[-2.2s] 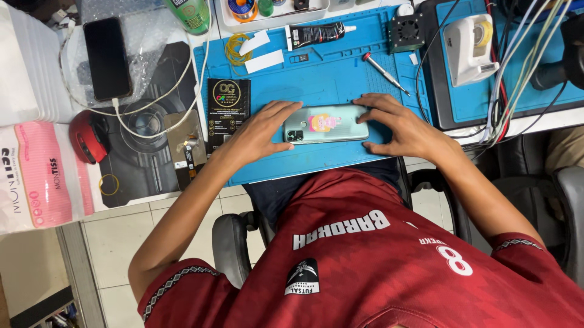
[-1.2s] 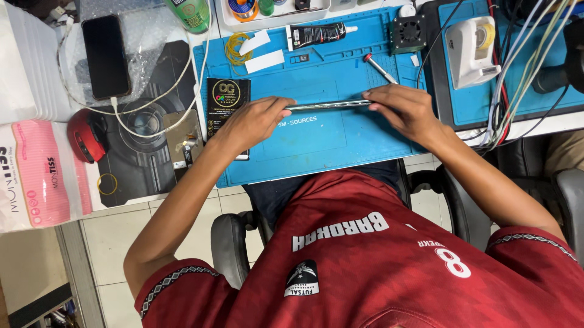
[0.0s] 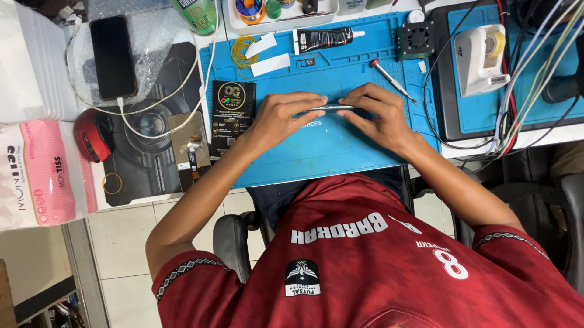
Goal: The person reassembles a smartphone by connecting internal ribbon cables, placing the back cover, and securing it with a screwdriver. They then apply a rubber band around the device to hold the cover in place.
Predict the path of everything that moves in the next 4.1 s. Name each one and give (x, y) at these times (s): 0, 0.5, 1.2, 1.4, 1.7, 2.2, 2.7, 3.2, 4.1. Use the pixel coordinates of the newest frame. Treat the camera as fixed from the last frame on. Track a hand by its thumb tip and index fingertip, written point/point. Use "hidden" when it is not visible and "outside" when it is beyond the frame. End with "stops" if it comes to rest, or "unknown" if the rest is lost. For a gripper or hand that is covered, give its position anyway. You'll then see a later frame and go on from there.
mint green smartphone with printed black screen film: (332, 108) (333, 106) (338, 109) (334, 108) (337, 105) (340, 103) (351, 102) (349, 100) (341, 105)
left hand: (320, 115)/(322, 103) (323, 113)/(325, 99) (329, 116)/(328, 106) (317, 117)/(317, 103) (313, 114)/(314, 104) (328, 119)/(322, 96) (333, 103)/(330, 97) (341, 103)/(339, 93) (333, 102)/(331, 91)
right hand: (341, 114)/(342, 103) (343, 116)/(346, 98) (348, 114)/(349, 105) (347, 114)/(349, 107) (353, 112)/(356, 96) (359, 110)/(360, 93) (356, 102)/(367, 86) (352, 106)/(360, 88) (343, 112)/(349, 81)

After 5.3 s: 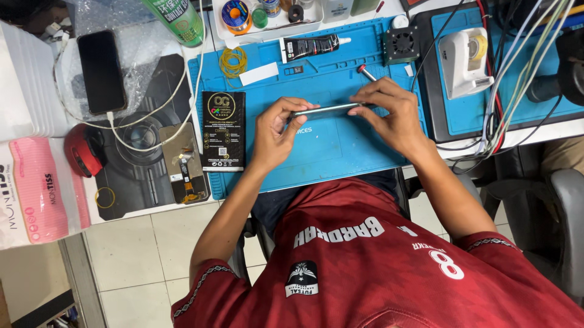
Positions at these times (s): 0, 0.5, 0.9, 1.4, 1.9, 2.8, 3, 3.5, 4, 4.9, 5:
mint green smartphone with printed black screen film: (328, 108) (337, 107) (341, 107) (342, 105) (342, 107) (325, 111) (326, 110) (330, 110) (329, 111) (359, 118) (363, 119)
left hand: (307, 116)/(305, 112) (335, 112)/(333, 104) (333, 112)/(332, 109) (340, 112)/(337, 103) (334, 116)/(328, 107) (313, 123)/(305, 103) (302, 121)/(298, 109) (302, 121)/(297, 113) (295, 118)/(294, 115) (353, 127)/(351, 111) (356, 128)/(354, 109)
right hand: (351, 113)/(353, 97) (350, 113)/(351, 97) (370, 106)/(370, 94) (356, 111)/(356, 97) (381, 82)/(389, 76) (338, 115)/(337, 106) (331, 118)/(332, 104) (313, 122)/(312, 114) (314, 125)/(313, 109) (360, 124)/(368, 108) (361, 124)/(373, 107)

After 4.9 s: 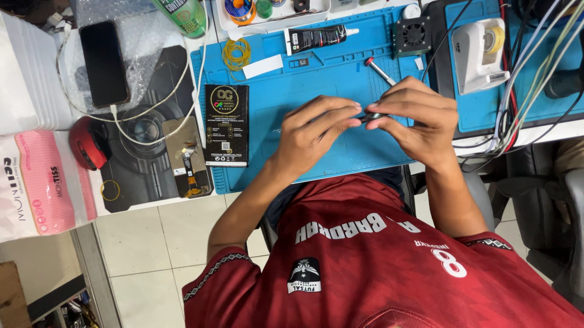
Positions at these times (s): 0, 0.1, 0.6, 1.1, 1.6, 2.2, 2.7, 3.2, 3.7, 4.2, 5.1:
mint green smartphone with printed black screen film: (365, 118) (368, 119) (367, 107) (362, 104) (363, 109) (376, 109) (392, 98) (404, 123) (394, 105) (405, 101) (382, 106)
left hand: (358, 126)/(357, 110) (361, 128)/(360, 109) (355, 112)/(355, 100) (352, 111)/(347, 101) (357, 116)/(353, 99) (371, 117)/(368, 108) (378, 113)/(374, 94) (377, 150)/(366, 129) (357, 154)/(365, 123) (381, 177)/(383, 131) (379, 149)/(364, 116)
right hand: (366, 124)/(374, 107) (366, 124)/(379, 107) (362, 120)/(373, 97) (370, 109)/(378, 92) (368, 110)/(371, 100) (376, 112)/(382, 102) (438, 89)/(440, 78) (463, 105)/(461, 94) (457, 59)/(446, 57) (452, 44)/(441, 42) (411, 62)/(398, 64)

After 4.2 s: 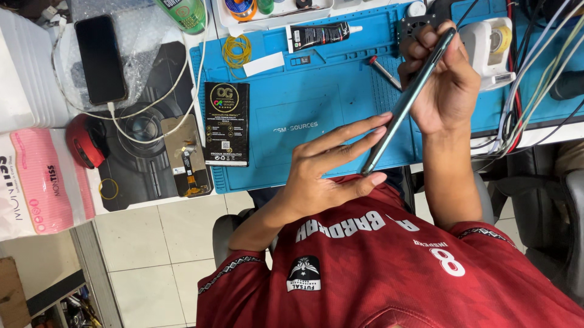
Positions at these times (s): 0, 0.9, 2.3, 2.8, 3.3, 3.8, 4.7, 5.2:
mint green smartphone with printed black screen film: (408, 100) (384, 104) (351, 110) (349, 116) (346, 114) (330, 96) (343, 80) (341, 121)
left hand: (383, 178)/(385, 131) (380, 149)/(366, 116) (358, 114)/(351, 102) (352, 117)/(348, 109) (353, 117)/(349, 107) (328, 81)/(331, 71) (316, 98)/(274, 44) (324, 113)/(327, 70)
right hand: (457, 42)/(446, 40) (414, 60)/(401, 62) (363, 111)/(371, 102) (363, 123)/(367, 105) (355, 116)/(360, 110) (351, 87)/(350, 76) (405, 83)/(391, 63) (370, 109)/(322, 127)

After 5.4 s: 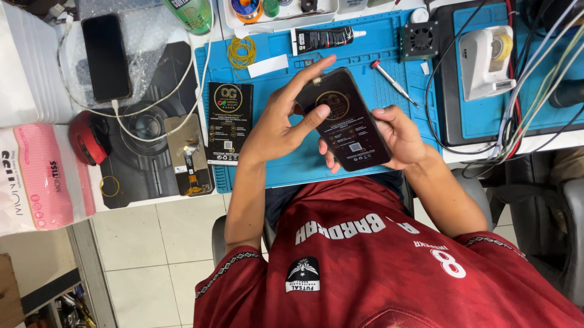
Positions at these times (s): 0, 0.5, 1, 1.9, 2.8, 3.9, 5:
mint green smartphone with printed black screen film: (344, 119) (345, 112) (348, 86) (342, 88) (349, 57) (352, 56) (357, 74)
left hand: (330, 109)/(330, 60) (337, 101)/(319, 44) (355, 105)/(301, 48) (360, 92)/(329, 61) (374, 69)/(323, 20) (357, 66)/(334, 9) (301, 87)/(317, 38)
right hand: (375, 107)/(324, 121) (386, 101)/(330, 104) (394, 100)/(349, 93) (370, 103)/(385, 90) (401, 88)/(412, 72) (395, 94)/(404, 77) (404, 108)/(454, 36)

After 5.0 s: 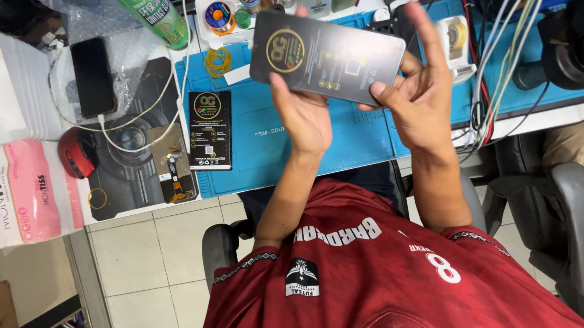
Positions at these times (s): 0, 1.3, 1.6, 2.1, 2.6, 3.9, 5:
mint green smartphone with printed black screen film: (327, 60) (312, 56) (310, 53) (313, 59) (319, 53) (338, 62) (306, 81)
left hand: (274, 76)/(287, 32) (314, 85)/(267, 39) (315, 80)/(274, 34) (319, 89)/(283, 37) (295, 79)/(235, 42) (294, 102)/(306, 55) (235, 58)/(277, 18)
right hand: (374, 87)/(412, 16) (359, 82)/(372, 54) (358, 75)/(374, 65) (347, 84)/(366, 73) (360, 66)/(380, 58) (319, 102)/(318, 85) (343, 106)/(337, 57)

